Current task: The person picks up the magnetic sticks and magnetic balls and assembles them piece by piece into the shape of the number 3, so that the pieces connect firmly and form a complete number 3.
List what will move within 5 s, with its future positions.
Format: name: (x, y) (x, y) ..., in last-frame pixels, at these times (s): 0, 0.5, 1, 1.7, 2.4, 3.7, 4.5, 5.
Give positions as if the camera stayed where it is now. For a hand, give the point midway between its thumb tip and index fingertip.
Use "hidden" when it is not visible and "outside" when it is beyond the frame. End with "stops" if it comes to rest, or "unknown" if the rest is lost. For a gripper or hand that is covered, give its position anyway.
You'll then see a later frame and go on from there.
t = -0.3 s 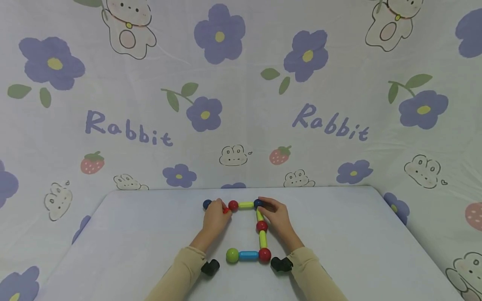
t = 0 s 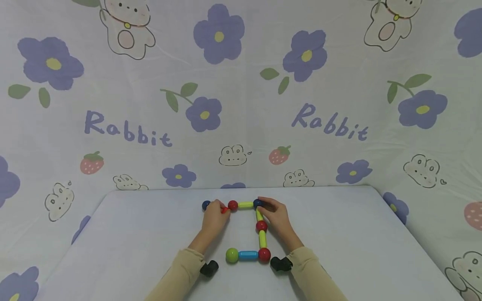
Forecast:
red magnetic stick: (224, 210) (221, 212) (231, 213) (241, 219) (246, 224) (249, 227) stops
left hand: (232, 205) (233, 205) (243, 206) (251, 213) (256, 217) (255, 214) (235, 196) (221, 195)

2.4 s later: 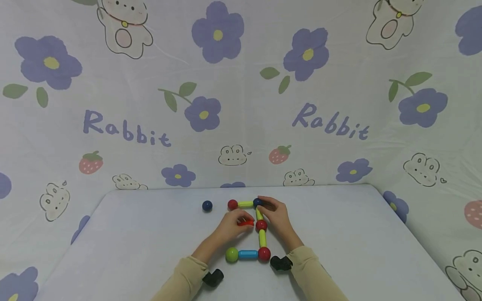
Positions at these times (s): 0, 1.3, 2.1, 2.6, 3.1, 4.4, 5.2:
dark blue magnetic ball: (207, 206) (207, 206) (207, 206) (207, 206) (208, 206) (217, 215) (229, 223)
left hand: (256, 217) (255, 213) (235, 195) (221, 194) (219, 200) (227, 209) (237, 216)

